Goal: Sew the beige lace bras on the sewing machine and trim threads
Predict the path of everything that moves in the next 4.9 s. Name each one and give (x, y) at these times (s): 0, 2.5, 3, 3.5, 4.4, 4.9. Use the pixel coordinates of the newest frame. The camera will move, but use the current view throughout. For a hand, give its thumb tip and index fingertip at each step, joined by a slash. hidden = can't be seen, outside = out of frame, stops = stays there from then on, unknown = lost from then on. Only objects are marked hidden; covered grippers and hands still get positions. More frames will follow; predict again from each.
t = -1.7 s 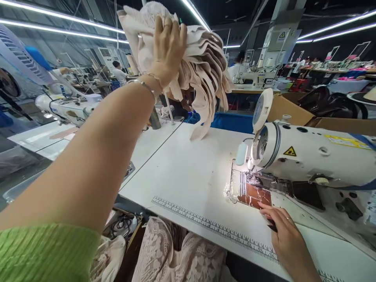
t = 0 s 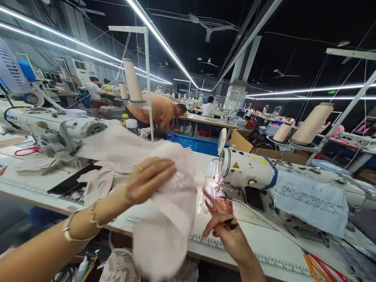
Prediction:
beige lace bra: (162, 192) (182, 213) (191, 230) (205, 229) (210, 231) (210, 230)
small black thread snips: (230, 224) hidden (197, 219) (216, 218) (222, 205) (218, 207)
left hand: (157, 174)/(168, 164) (177, 187)/(173, 207) (185, 184)/(182, 183) unknown
right hand: (210, 220)/(205, 233) (178, 216)/(176, 226) (188, 218)/(191, 232) (213, 225)/(215, 229) (222, 205)/(221, 206) (220, 204)/(217, 198)

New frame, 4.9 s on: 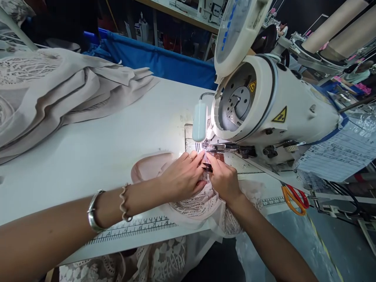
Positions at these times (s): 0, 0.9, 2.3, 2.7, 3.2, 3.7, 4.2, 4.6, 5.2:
beige lace bra: (200, 196) (197, 196) (199, 181) (199, 183) (198, 179) (200, 173) (201, 173) (203, 172) (204, 170)
small black thread snips: (207, 166) (207, 166) (218, 192) (226, 179) (216, 170) (217, 168) (219, 166) (226, 175) (223, 172)
left hand: (205, 179)/(196, 172) (206, 179)/(204, 158) (203, 182)/(196, 176) (204, 180)/(202, 180) (204, 177)/(197, 177) (203, 177)/(199, 168) (204, 177)/(201, 163) (207, 180)/(199, 167) (206, 177)/(201, 162)
right hand: (211, 163)/(204, 153) (212, 164)/(204, 153) (217, 184)/(218, 186) (222, 173)/(217, 167) (222, 171)/(206, 153) (221, 166)/(205, 155) (226, 162)/(209, 155) (230, 170)/(215, 164) (231, 167)/(210, 161)

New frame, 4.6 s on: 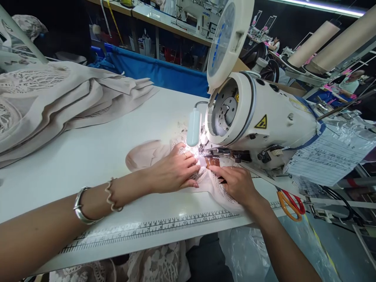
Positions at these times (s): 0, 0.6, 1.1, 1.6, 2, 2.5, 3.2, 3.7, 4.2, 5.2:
beige lace bra: (199, 176) (199, 175) (197, 166) (201, 166) (200, 166) (203, 169) (200, 172) (187, 176) (180, 177) (179, 171)
small black thread snips: (222, 179) (218, 177) (214, 168) (217, 169) (217, 169) (216, 160) (213, 172) (210, 171) (216, 173) (214, 176)
left hand: (201, 184)/(195, 171) (201, 181)/(197, 167) (200, 176)/(197, 160) (191, 164)/(198, 165) (192, 156)/(192, 163) (202, 181)/(198, 168) (188, 169)/(201, 162) (186, 154)/(196, 157) (193, 167)/(194, 175) (198, 171)/(201, 169)
right hand: (225, 175)/(210, 169) (226, 172)/(206, 166) (221, 167)/(203, 158) (221, 170)/(204, 159) (220, 169)/(209, 159) (211, 159)/(212, 163) (220, 168)/(203, 160) (220, 169)/(203, 158) (219, 169)/(206, 168) (218, 166)/(204, 168)

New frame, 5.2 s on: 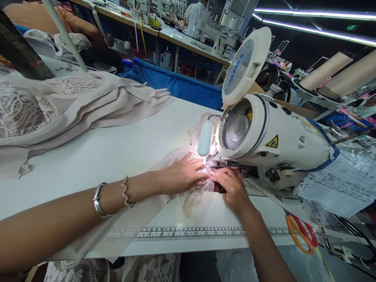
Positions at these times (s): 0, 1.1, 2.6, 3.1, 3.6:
beige lace bra: (185, 179) (184, 171) (181, 161) (179, 158) (181, 147)
left hand: (203, 181)/(207, 179) (199, 171)/(201, 176) (199, 181)/(204, 186) (195, 170)/(206, 172) (193, 161)/(200, 165)

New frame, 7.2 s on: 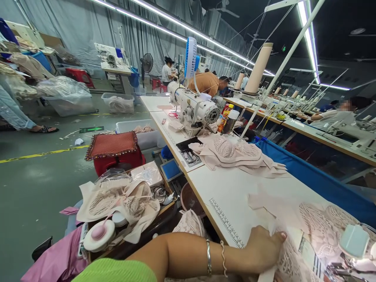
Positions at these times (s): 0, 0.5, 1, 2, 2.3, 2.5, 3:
beige lace bra: (288, 255) (293, 265) (294, 278) outside outside outside outside
left hand: (286, 233)/(278, 247) (293, 241)/(289, 255) (278, 211)/(278, 207) outside/(323, 280) outside outside outside/(328, 280)

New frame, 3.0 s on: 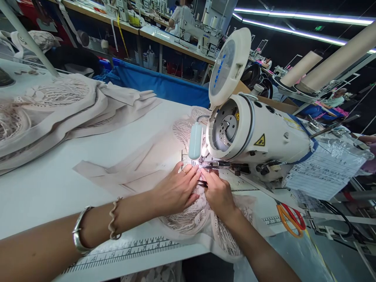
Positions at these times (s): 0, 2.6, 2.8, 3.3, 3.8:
beige lace bra: (197, 210) (198, 193) (199, 192) (198, 190) (201, 191)
small black thread snips: (202, 183) (211, 186) (211, 185) (212, 183) (219, 189)
left hand: (200, 194)/(201, 173) (197, 191)/(195, 187) (197, 190)/(193, 185) (198, 188)/(197, 181) (201, 189)/(197, 184)
right hand: (209, 180)/(200, 169) (218, 187)/(201, 170) (218, 184)/(201, 170) (218, 181)/(200, 173) (221, 188)/(210, 180)

